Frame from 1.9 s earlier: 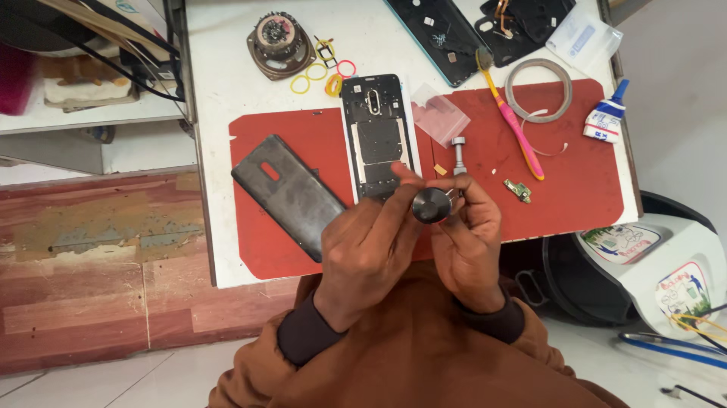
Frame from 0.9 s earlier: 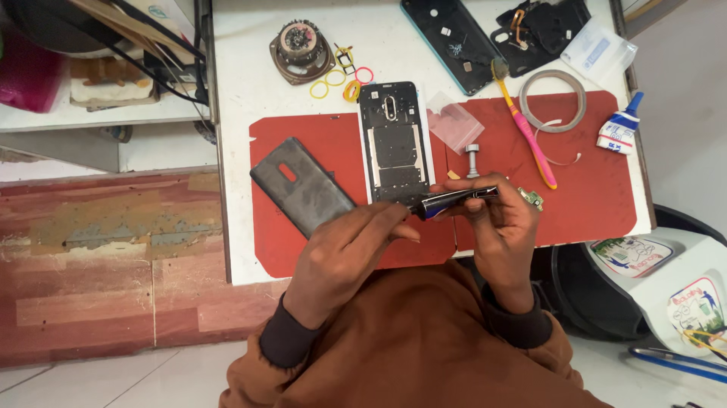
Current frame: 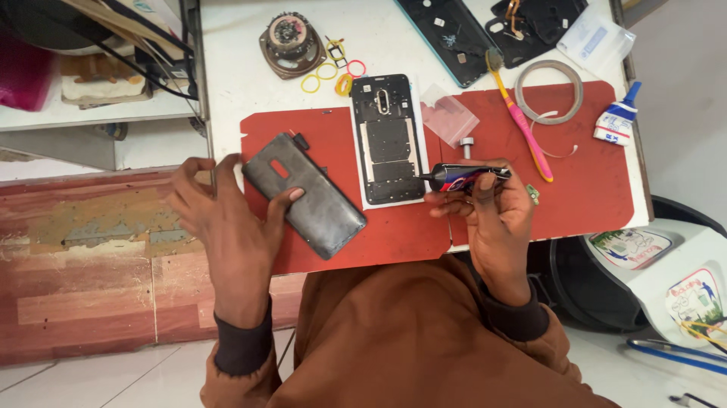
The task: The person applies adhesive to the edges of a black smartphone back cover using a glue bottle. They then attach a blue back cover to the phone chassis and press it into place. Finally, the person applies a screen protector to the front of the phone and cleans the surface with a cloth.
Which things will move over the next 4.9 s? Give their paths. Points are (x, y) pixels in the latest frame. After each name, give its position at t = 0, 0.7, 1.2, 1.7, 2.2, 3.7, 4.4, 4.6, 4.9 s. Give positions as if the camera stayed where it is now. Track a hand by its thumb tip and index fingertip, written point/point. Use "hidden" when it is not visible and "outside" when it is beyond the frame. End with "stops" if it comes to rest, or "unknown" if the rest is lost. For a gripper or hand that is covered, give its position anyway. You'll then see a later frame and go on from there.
black glue tube: (465, 178) (452, 182) (470, 204) (469, 198) (441, 210) (451, 207) (447, 217) (453, 209) (455, 206)
black phone back cover: (304, 196) (295, 195) (375, 219) (419, 213) stops
left hand: (296, 198)/(239, 165) (307, 190)/(231, 164) (386, 204)/(375, 145) (350, 161)/(433, 140) (348, 181)/(435, 152) (348, 190)/(437, 148) (349, 195)/(439, 146) stops
right hand: (489, 174)/(463, 171) (484, 174)/(453, 173) (489, 213)/(481, 180) (465, 200)/(476, 171) (439, 213)/(447, 191) (452, 201)/(460, 182) (447, 204)/(455, 188) (452, 211)/(460, 187) (451, 199)/(462, 184)

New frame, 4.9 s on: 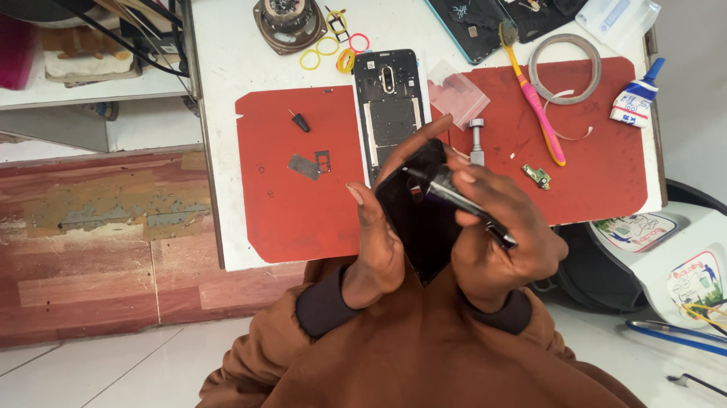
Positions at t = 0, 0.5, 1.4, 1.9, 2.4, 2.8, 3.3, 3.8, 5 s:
black glue tube: (460, 201) (465, 197) (474, 191) (479, 190) (496, 186) (522, 170) (533, 173) (442, 219) (437, 208)
black phone back cover: (420, 213) (421, 211) (418, 212) (418, 212) (415, 207) (404, 193) (450, 229) (431, 168) (434, 172)
left hand: (343, 191)/(440, 131) (346, 193)/(444, 129) (342, 195)/(442, 127) (341, 199)/(439, 123) (341, 203)/(426, 120) (328, 238)/(338, 115) (411, 168)/(475, 145) (406, 136)/(458, 92) (401, 124)/(459, 97)
right hand: (455, 194)/(468, 177) (469, 184)/(479, 170) (480, 174)/(488, 165) (484, 174)/(494, 161) (510, 177)/(520, 160) (531, 187)/(535, 150) (569, 170)/(540, 156) (429, 215)/(439, 192) (435, 196)/(439, 184)

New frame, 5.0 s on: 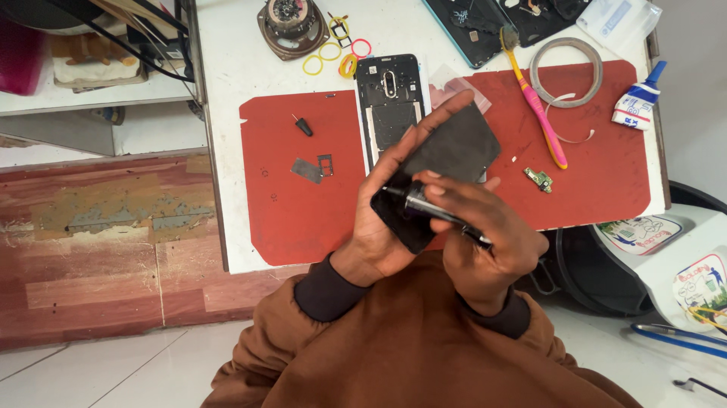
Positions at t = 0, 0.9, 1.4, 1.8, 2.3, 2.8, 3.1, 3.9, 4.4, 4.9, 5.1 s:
black glue tube: (440, 212) (446, 205) (456, 195) (454, 203) (457, 205) (463, 200) (470, 195) (483, 175) (483, 174) (509, 167) (488, 176)
black phone back cover: (436, 176) (431, 178) (432, 177) (434, 181) (435, 182) (437, 183) (438, 183) (433, 186) (431, 191) stops
left hand: (404, 130)/(461, 103) (411, 116)/(466, 89) (400, 113)/(463, 87) (400, 127)/(455, 107) (399, 124)/(462, 99) (403, 136)/(460, 111) (403, 139)/(459, 112) (404, 146)/(447, 105) (407, 151)/(445, 109) (413, 162)/(457, 116) (408, 154)/(456, 115)
right hand: (438, 200)/(442, 187) (447, 195)/(448, 181) (452, 184)/(456, 174) (469, 195)/(455, 173) (462, 189)/(458, 173) (467, 185)/(463, 170) (480, 182)/(473, 163) (491, 169)/(492, 153) (495, 163)/(498, 146) (508, 158)/(519, 146) (501, 178)/(495, 151)

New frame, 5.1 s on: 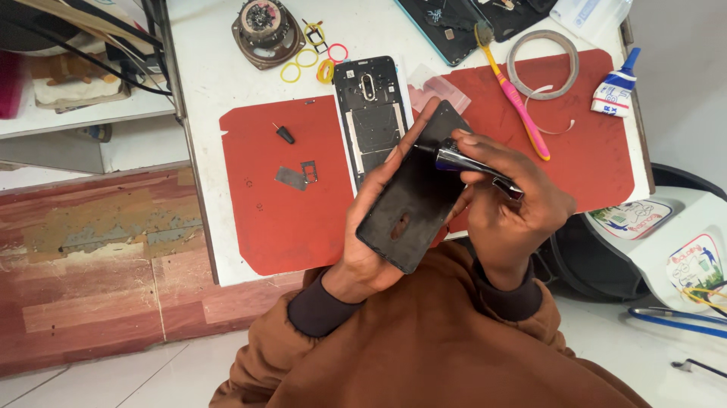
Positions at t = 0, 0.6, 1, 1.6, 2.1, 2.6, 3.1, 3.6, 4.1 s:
black glue tube: (471, 167) (471, 166) (483, 157) (489, 150) (485, 149) (491, 137) (495, 137) (528, 144) (466, 169)
black phone back cover: (417, 187) (418, 189) (421, 191) (423, 193) (421, 195) (423, 195) (425, 197) (423, 203) (429, 209)
left hand: (388, 150)/(434, 108) (392, 153)/(435, 112) (396, 158)/(438, 113) (399, 157)/(442, 111) (396, 161)/(436, 114) (393, 161)/(434, 114) (401, 168)/(436, 115) (371, 151)/(426, 103) (381, 155)/(440, 117)
right hand: (485, 168)/(475, 141) (486, 157)/(480, 137) (487, 147)/(487, 133) (502, 140)/(496, 120) (490, 134)/(491, 120) (499, 136)/(493, 118) (499, 124)/(503, 110) (531, 145)/(536, 125) (466, 157)/(468, 142)

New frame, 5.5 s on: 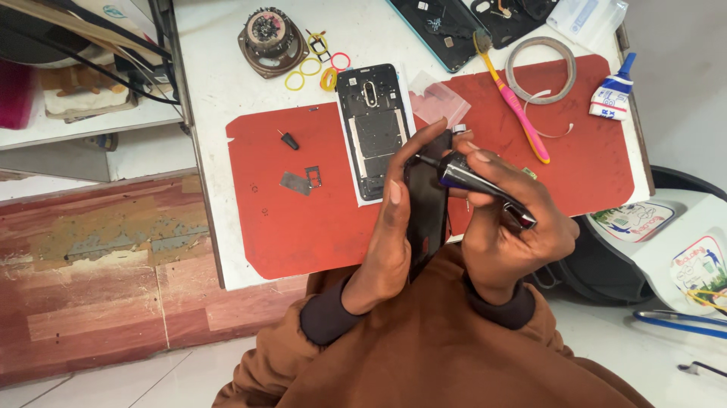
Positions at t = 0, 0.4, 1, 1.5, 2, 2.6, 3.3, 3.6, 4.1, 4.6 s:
black glue tube: (478, 185) (477, 188) (474, 197) (484, 174) (482, 180) (484, 177) (495, 163) stops
left hand: (392, 184)/(434, 134) (393, 193)/(433, 133) (395, 194)/(433, 136) (390, 196)/(426, 125) (391, 198)/(423, 123) (390, 197)/(420, 120) (392, 199)/(420, 124) (393, 198)/(422, 126) (387, 202)/(419, 126) (393, 201)/(424, 129)
right hand: (473, 170)/(482, 161) (475, 169)/(487, 158) (470, 179)/(483, 164) (483, 163)/(490, 156) (480, 164)/(494, 155) (485, 158)/(496, 148) (492, 153)/(499, 147) (492, 154)/(502, 147) (493, 153)/(511, 141) (495, 155)/(509, 142)

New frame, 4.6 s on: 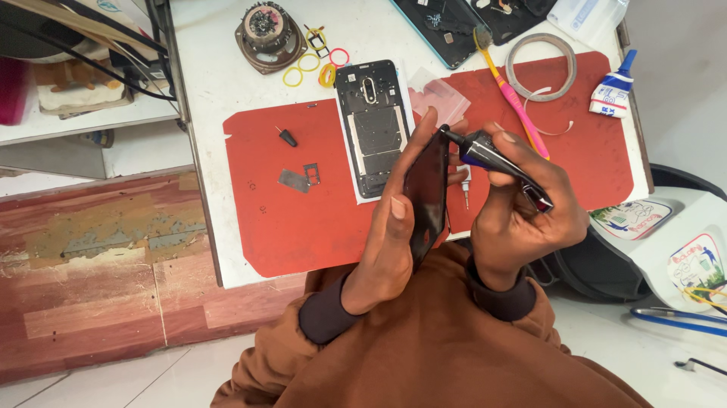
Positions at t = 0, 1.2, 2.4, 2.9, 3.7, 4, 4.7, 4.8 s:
black glue tube: (499, 163) (541, 127) (415, 226) (422, 219) (430, 208) (419, 221) (430, 210) (434, 204)
black phone back cover: (427, 197) (445, 210) (417, 175) (416, 175) stops
left hand: (395, 196)/(426, 124) (394, 157)/(472, 129) (383, 148)/(424, 99) (381, 151)/(420, 99) (378, 152)/(418, 102) (376, 150)/(417, 100) stops
right hand: (498, 151)/(512, 138) (583, 132)/(551, 112) (409, 221)/(406, 203) (426, 209)/(415, 191) (432, 206)/(423, 184) (409, 216)/(412, 197) (442, 206)/(424, 181) (445, 205)/(427, 181)

